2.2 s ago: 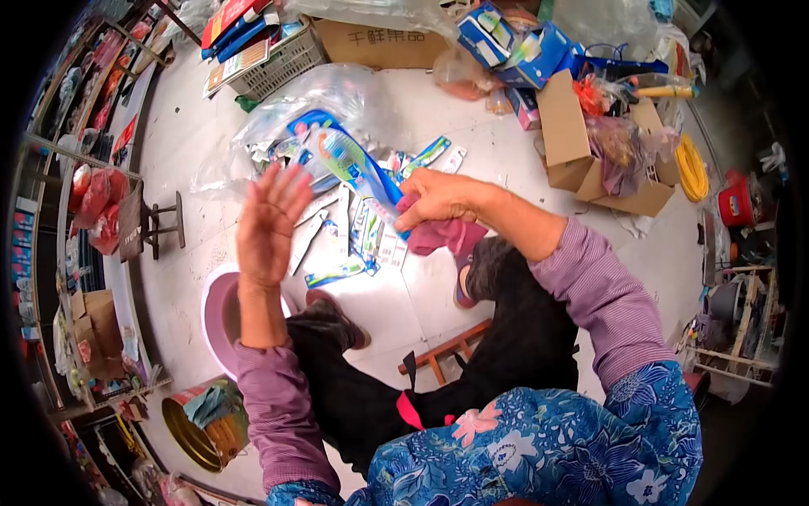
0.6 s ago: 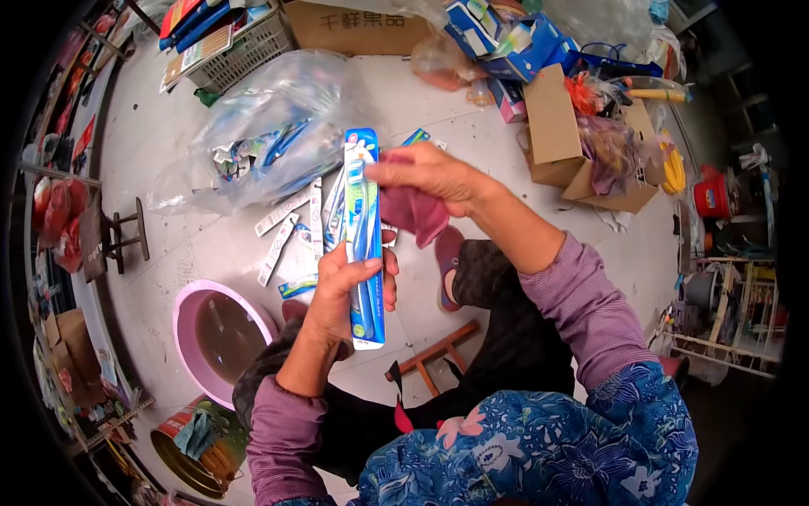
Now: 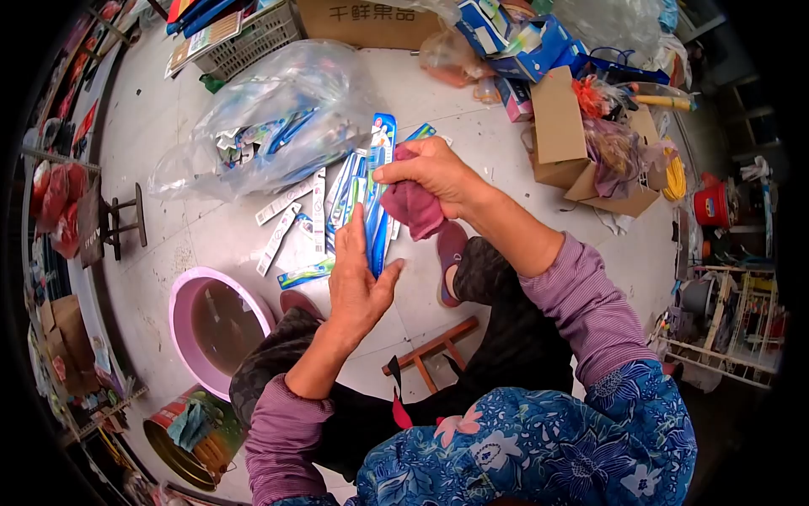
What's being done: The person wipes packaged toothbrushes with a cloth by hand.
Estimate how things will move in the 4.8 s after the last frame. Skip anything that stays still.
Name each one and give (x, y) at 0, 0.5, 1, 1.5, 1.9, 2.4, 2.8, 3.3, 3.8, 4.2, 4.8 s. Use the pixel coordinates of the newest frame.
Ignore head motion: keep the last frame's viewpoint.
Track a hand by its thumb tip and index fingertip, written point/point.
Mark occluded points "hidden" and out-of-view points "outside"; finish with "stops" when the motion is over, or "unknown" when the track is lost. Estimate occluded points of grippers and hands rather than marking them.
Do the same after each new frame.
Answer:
dark pink cloth: (412, 205) (366, 218) (403, 146) (408, 133) (435, 135) (390, 251) (364, 218) (284, 154) (400, 249) (395, 244) (383, 235)
blue and white toothbrush pack: (379, 196) (382, 248) (388, 233) (388, 225) (383, 215) (365, 195) (335, 190) (274, 132) (282, 131) stops
left hand: (393, 258)/(352, 205) (405, 283)/(403, 269) (407, 291)/(413, 271) (405, 287)/(411, 268) (398, 287)/(399, 272) (386, 268)/(337, 224) (347, 242)/(303, 200) (313, 230)/(279, 198) (394, 264)/(378, 236) (393, 267)/(384, 246) (394, 260)/(384, 241)
right hand: (378, 174)/(377, 171) (369, 219)/(360, 205) (390, 141)/(387, 128) (406, 125)/(411, 114) (428, 108)/(427, 107) (348, 229)/(358, 226) (329, 196)/(329, 200) (269, 124)/(274, 130) (387, 232)/(386, 227) (384, 226)/(391, 220) (370, 218)/(382, 212)

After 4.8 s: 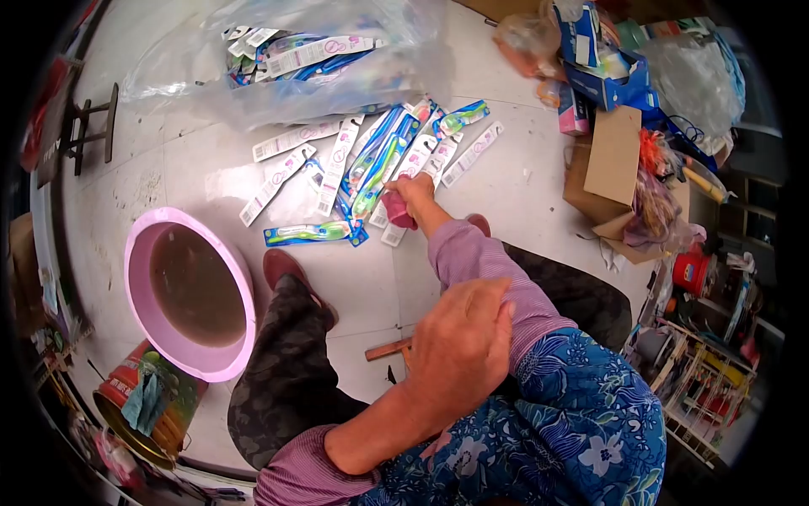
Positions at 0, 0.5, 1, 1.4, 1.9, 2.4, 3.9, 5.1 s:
dark pink cloth: (398, 209) (416, 229) (426, 221) (528, 244) (532, 282) (566, 271) (551, 266) (586, 190)
blue and white toothbrush pack: hidden (389, 158) (395, 145) (478, 202) (486, 242) (539, 235) (506, 214) (515, 264)
white-backed toothbrush pack: (407, 171) (429, 172) (418, 154) (500, 216) (514, 246) (581, 192) (538, 205) (544, 282)
white-backed toothbrush pack: hidden hidden hidden (562, 129) (592, 229) (466, 181) (590, 313) (590, 313)
left hand: (508, 309)/(506, 285) (513, 311)/(513, 288) (512, 303)/(509, 283) (480, 206)/(414, 150) (461, 217)/(469, 224) (407, 159)/(428, 166) (525, 302)/(504, 243) (521, 337)/(518, 285)
right hand: (389, 185)/(403, 182) (406, 205)/(414, 198) (412, 192)/(419, 188) (498, 219)/(484, 201) (515, 274)/(477, 218) (564, 240)/(532, 188) (537, 232)/(530, 210) (562, 198)/(581, 195)

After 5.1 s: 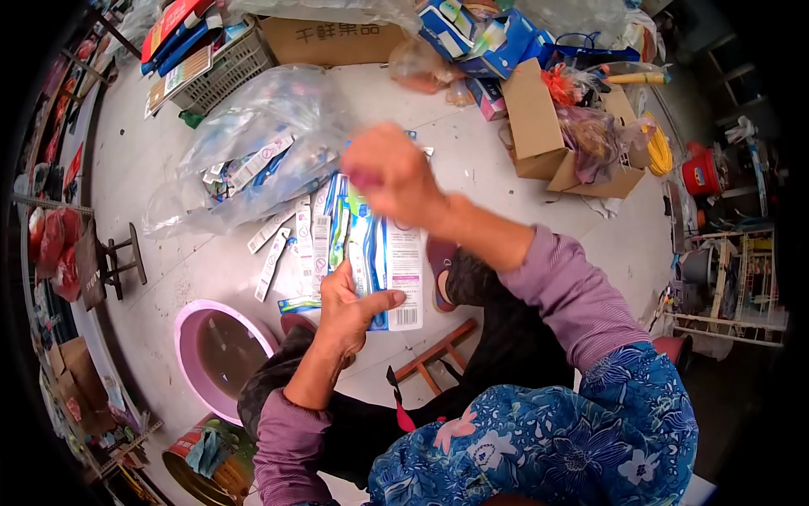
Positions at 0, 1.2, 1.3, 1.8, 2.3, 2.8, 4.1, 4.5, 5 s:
dark pink cloth: (363, 176) (450, 121) (429, 137) (445, 175) (419, 222) (417, 225) (399, 179) (372, 157) (365, 169)
blue and white toothbrush pack: (367, 247) (391, 230) (391, 232) (322, 212) (328, 206) (315, 213) (305, 217) (355, 232) (371, 243)
white-backed toothbrush pack: (404, 250) (404, 227) (400, 226) (362, 206) (368, 184) (363, 185) (334, 213) (391, 241) (404, 252)
left hand: (400, 298)/(385, 261) (384, 293)/(375, 274) (372, 292)/(367, 279) (369, 262)/(352, 232) (343, 235)/(342, 215) (327, 247)/(327, 215) (366, 266)/(364, 237) (402, 310)/(402, 282) (408, 319)/(412, 298)
right hand: (353, 190)/(349, 183) (467, 72)/(463, 68) (430, 96)/(426, 89) (417, 148)/(415, 144) (380, 205)/(375, 201) (376, 211)/(380, 209) (374, 178)/(378, 168) (365, 168)/(363, 162) (361, 169)/(359, 164)

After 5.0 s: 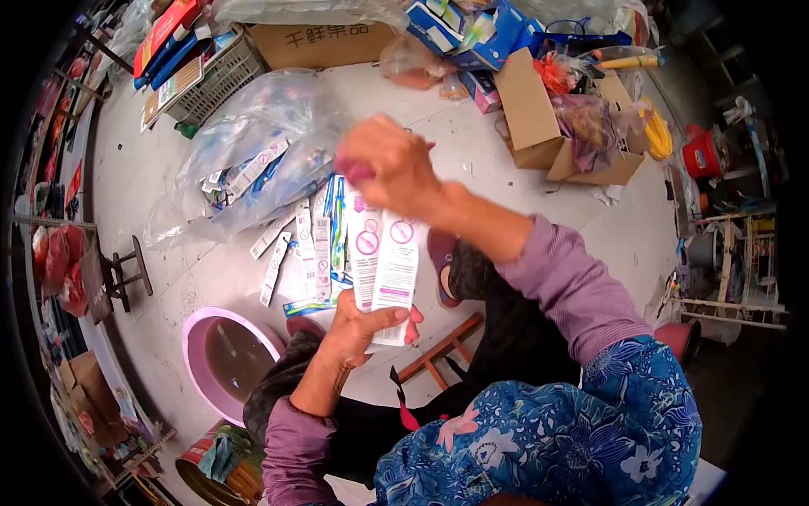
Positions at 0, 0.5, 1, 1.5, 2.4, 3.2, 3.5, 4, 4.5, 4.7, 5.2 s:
dark pink cloth: (355, 170) (438, 120) (435, 231) (434, 289) (395, 254) (369, 210) (378, 143) (374, 152) (405, 122) (434, 122) (390, 207)
blue and white toothbrush pack: (365, 243) (354, 230) (369, 296) (372, 301) (340, 209) (355, 183) (365, 243) (397, 250) (397, 240) (298, 220) (294, 254)
white-backed toothbrush pack: (399, 250) (380, 244) (376, 301) (375, 309) (318, 262) (328, 266) (336, 272) (354, 277) (352, 278) (291, 272) (291, 264)
left hand: (406, 317)/(410, 296) (365, 315)/(370, 298) (358, 322)/(356, 325) (367, 285)/(372, 300) (351, 262)/(349, 242) (371, 290)/(368, 270) (373, 290)/(373, 271) (387, 304)/(393, 293) (381, 302)/(383, 295) (326, 266)/(329, 261) (308, 244)/(316, 238)
right hand: (351, 170)/(349, 166) (421, 113)/(414, 98) (406, 293)/(398, 278) (395, 305)/(405, 285) (345, 237)/(351, 225) (346, 260)/(336, 255) (359, 155)/(356, 137) (360, 150)/(351, 145) (394, 105)/(388, 98) (431, 79)/(431, 70) (357, 179)/(350, 171)

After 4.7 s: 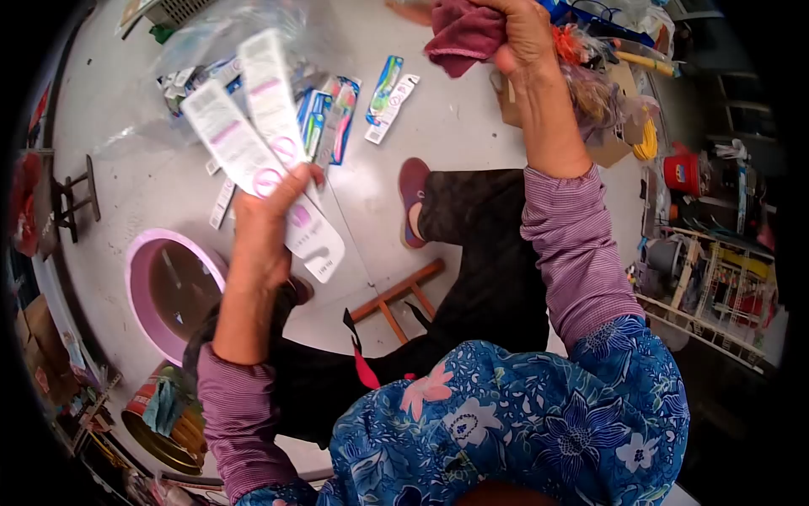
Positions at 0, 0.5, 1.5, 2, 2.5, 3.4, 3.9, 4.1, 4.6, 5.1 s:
dark pink cloth: (464, 35) (400, 108) (325, 175) (223, 101) (345, 195) (310, 188) (325, 180) (321, 143) (366, 188) (379, 186)
blue and white toothbrush pack: (276, 114) (263, 155) (282, 125) (241, 60) (239, 77) stops
white-backed toothbrush pack: (257, 175) (259, 165) (277, 130) (219, 70) (220, 84) stops
pair of toothbrush packs: (312, 124) (312, 124) (312, 124) (312, 124) (312, 124) (295, 152) (303, 140) (279, 98) (290, 103) (297, 120)
left hand: (303, 169)/(306, 166) (287, 137)/(293, 137) (233, 141)/(194, 139) (239, 146)/(204, 128) (341, 184)/(327, 159) (314, 185)/(311, 175) (321, 177)/(312, 161) (274, 145)/(245, 125) (298, 129)/(328, 120) (312, 132)/(315, 121)
right hand: outside (370, 65)/(358, 59) (277, 159)/(274, 157) (203, 79)/(208, 77) (323, 166)/(329, 172) (296, 163)/(311, 163) (305, 155)/(316, 147) (285, 131)/(290, 116) (318, 176)/(323, 134) (323, 165)/(346, 132)

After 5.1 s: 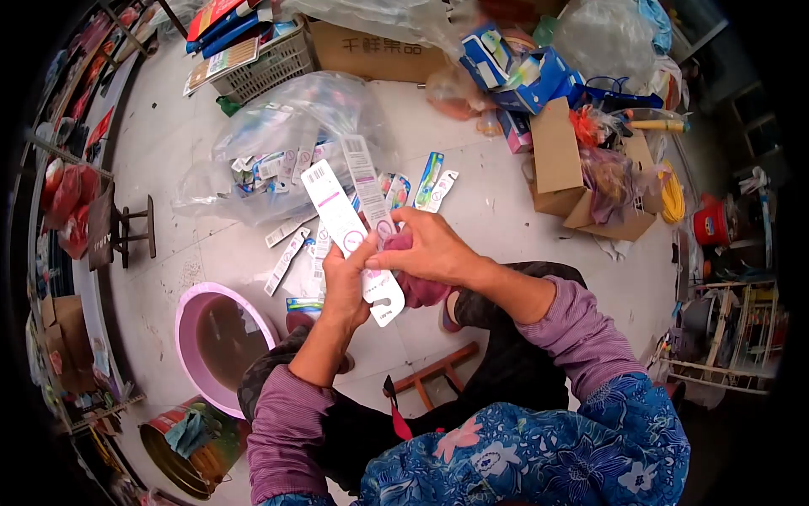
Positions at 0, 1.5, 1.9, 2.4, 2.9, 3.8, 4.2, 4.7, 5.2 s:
dark pink cloth: (418, 278) (408, 237) (400, 209) (422, 201) (407, 225) (452, 161) (415, 253) (456, 295) (453, 269)
pair of toothbrush packs: (358, 225) (368, 230) (395, 259) (398, 271) (408, 268) (403, 266) (387, 270) (404, 311) (388, 260)
left hand: (368, 234)/(371, 222) (388, 280)/(384, 241) (404, 308)/(411, 264) (403, 315)/(410, 272) (403, 312)/(408, 271) (401, 321)/(412, 276) (374, 312)/(386, 283) (401, 331)/(405, 317) (325, 220)/(389, 237)
right hand: (376, 260)/(395, 233) (383, 282)/(368, 265) (382, 205)/(385, 191) (381, 265)/(373, 259) (377, 299)/(379, 291) (447, 137)/(447, 129) (410, 250)/(376, 231) (433, 294)/(417, 280) (423, 269)/(427, 251)

